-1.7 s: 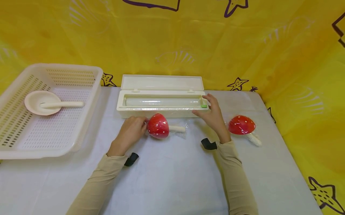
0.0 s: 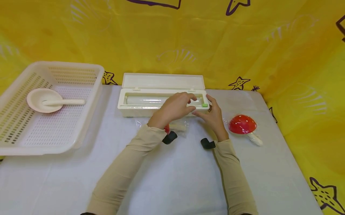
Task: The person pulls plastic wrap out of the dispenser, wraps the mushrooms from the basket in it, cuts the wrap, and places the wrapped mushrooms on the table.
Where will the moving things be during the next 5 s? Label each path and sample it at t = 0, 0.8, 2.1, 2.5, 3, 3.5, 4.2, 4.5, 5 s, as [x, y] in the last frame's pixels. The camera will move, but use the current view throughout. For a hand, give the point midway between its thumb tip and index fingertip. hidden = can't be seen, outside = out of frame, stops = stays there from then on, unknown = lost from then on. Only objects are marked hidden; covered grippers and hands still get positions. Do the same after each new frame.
left hand: [194, 104] [205, 104] [191, 105] [190, 104] [191, 105] [190, 105] [196, 105] stops

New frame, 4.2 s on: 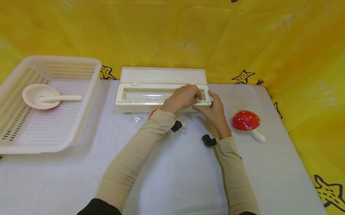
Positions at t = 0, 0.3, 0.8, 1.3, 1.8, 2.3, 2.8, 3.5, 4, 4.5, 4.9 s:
left hand: [198, 101] [200, 101] [199, 101] [199, 101] [198, 102] [193, 101] [172, 100] [139, 101] [118, 101] [116, 101] [128, 105]

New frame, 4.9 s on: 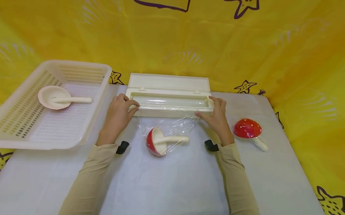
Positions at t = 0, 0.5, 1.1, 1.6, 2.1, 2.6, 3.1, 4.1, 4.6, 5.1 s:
red-capped toy mushroom: [161, 142] [161, 142] [161, 142] [161, 142] [163, 139] [164, 138] stops
clear plastic wrap sheet: [168, 130] [168, 128] [167, 130] [168, 133] [172, 135] [168, 139] stops
left hand: [135, 108] [136, 108] [135, 117] [142, 139] [142, 139] [149, 134] [144, 135] [154, 135] [157, 132] [154, 141]
right hand: [201, 106] [196, 115] [195, 121] [193, 123] [192, 128] [181, 149] [177, 149] [172, 142] stops

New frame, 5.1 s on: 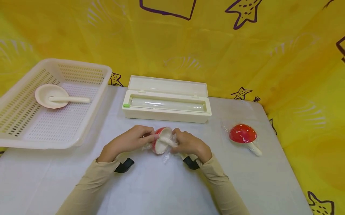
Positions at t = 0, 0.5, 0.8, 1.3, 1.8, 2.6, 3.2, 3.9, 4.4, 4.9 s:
red-capped toy mushroom: [164, 140] [163, 139] [162, 137] [162, 129] [168, 122] [163, 129] [166, 137] [173, 139] [200, 138] [216, 138]
clear plastic wrap sheet: [165, 142] [165, 141] [164, 140] [163, 131] [169, 123] [164, 130] [166, 137] [173, 138] [200, 137] [216, 138]
left hand: [152, 143] [154, 135] [153, 138] [154, 128] [159, 124] [157, 119] [159, 124] [158, 125] [150, 119] [139, 106]
right hand: [169, 144] [169, 142] [169, 138] [169, 136] [178, 128] [171, 132] [173, 134] [181, 139] [205, 140] [223, 142]

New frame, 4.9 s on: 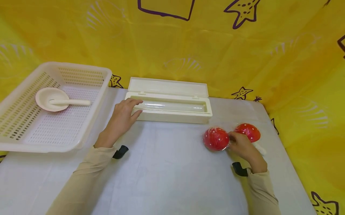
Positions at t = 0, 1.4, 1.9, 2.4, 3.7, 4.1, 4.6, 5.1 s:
red-capped toy mushroom: [217, 139] [225, 137] stops
red-capped toy mushroom: [249, 133] [254, 129] stops
clear plastic wrap sheet: [217, 139] [225, 137] stops
clear plastic wrap sheet: hidden hidden [169, 106] [168, 105] [169, 101] [169, 99] [170, 96] [170, 93]
left hand: [139, 107] [138, 108] [138, 102] [137, 103] [135, 95] [134, 91] [134, 87] [132, 82]
right hand: [224, 142] [192, 111] [193, 107] [193, 106] [200, 101] [201, 98] [203, 94] [205, 89]

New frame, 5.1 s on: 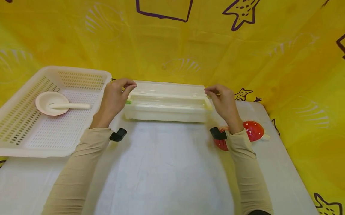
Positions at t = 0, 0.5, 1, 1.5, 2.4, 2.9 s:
white plastic wrap dispenser: [168, 106] [168, 106] [168, 107] [167, 109] [167, 120] [166, 122]
clear plastic wrap sheet: [170, 96] [171, 92] [171, 89] [173, 87] [173, 86] [171, 99]
left hand: [132, 85] [128, 76] [125, 69] [121, 63] [120, 55] [115, 72]
right hand: [205, 91] [211, 85] [217, 80] [222, 76] [228, 67] [228, 85]

